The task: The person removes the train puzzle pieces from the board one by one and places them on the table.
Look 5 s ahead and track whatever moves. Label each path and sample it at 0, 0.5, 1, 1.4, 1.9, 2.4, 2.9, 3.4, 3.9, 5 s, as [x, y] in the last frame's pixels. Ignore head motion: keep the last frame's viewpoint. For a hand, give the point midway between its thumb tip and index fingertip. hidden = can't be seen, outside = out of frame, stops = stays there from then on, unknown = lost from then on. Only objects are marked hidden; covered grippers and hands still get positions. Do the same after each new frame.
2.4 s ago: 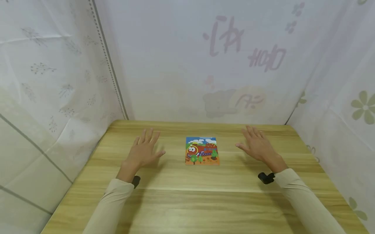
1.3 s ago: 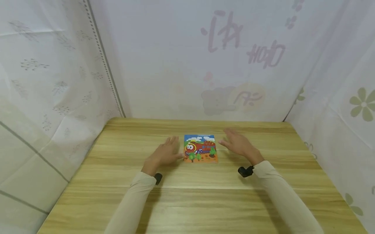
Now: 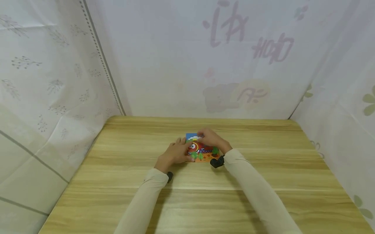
puzzle corner piece with sky and train chimney: [192, 137] [192, 137] [192, 137] [192, 137] [192, 137] [194, 137] [205, 134] [219, 136] [226, 137] [226, 137]
right hand: [192, 138] [193, 137] [194, 137] [191, 137] [191, 138] [192, 136] [203, 132] [219, 132] [224, 134] [223, 134]

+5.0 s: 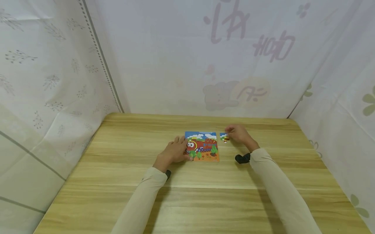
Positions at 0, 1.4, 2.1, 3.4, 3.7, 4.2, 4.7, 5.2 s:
puzzle edge piece with sky and cloud: [201, 136] [201, 136] [200, 135] [200, 135] [200, 135] [201, 135] [205, 133] [216, 133]
right hand: [222, 134] [199, 135] [199, 135] [199, 136] [199, 136] [200, 135] [205, 132] [216, 131]

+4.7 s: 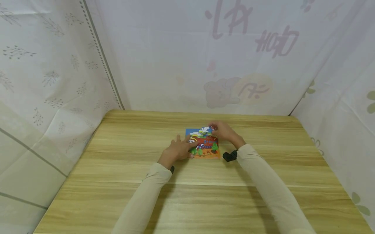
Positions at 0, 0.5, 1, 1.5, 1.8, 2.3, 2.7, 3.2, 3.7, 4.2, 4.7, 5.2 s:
puzzle edge piece with sky and cloud: [206, 131] [217, 130] [226, 131] [234, 132] [237, 133] stops
right hand: [206, 130] [217, 129] [227, 130] [234, 131] [237, 132] [239, 133] [238, 134] [237, 132] [225, 129] [209, 133] [207, 137] [207, 136]

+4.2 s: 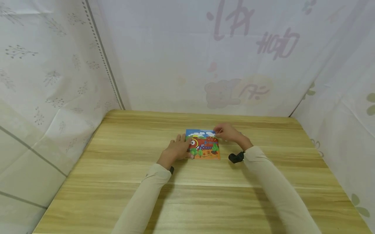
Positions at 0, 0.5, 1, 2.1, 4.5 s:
puzzle corner piece with cloud and red carriage: [212, 135] [212, 135] [212, 134] [212, 134] [251, 136]
right hand: [210, 134] [207, 138] [208, 136] [207, 135] [248, 137]

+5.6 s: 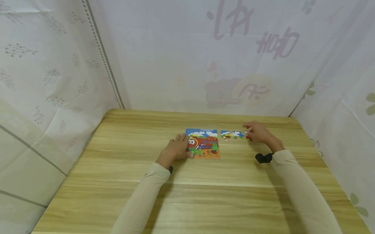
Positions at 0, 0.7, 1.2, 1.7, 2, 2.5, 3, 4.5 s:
right hand: [241, 130] [221, 132] [209, 133] [194, 137] [190, 141] stops

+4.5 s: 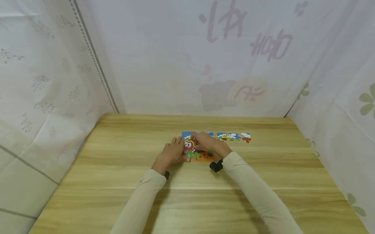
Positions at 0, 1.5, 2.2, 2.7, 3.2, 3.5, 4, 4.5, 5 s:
puzzle piece with train face: [188, 145] [188, 144] [188, 144] [190, 143] [203, 140] [210, 140] [220, 144] [223, 146] [223, 146]
right hand: [187, 145] [187, 143] [187, 143] [189, 142] [202, 139] [210, 140] [220, 144] [223, 146] [224, 146]

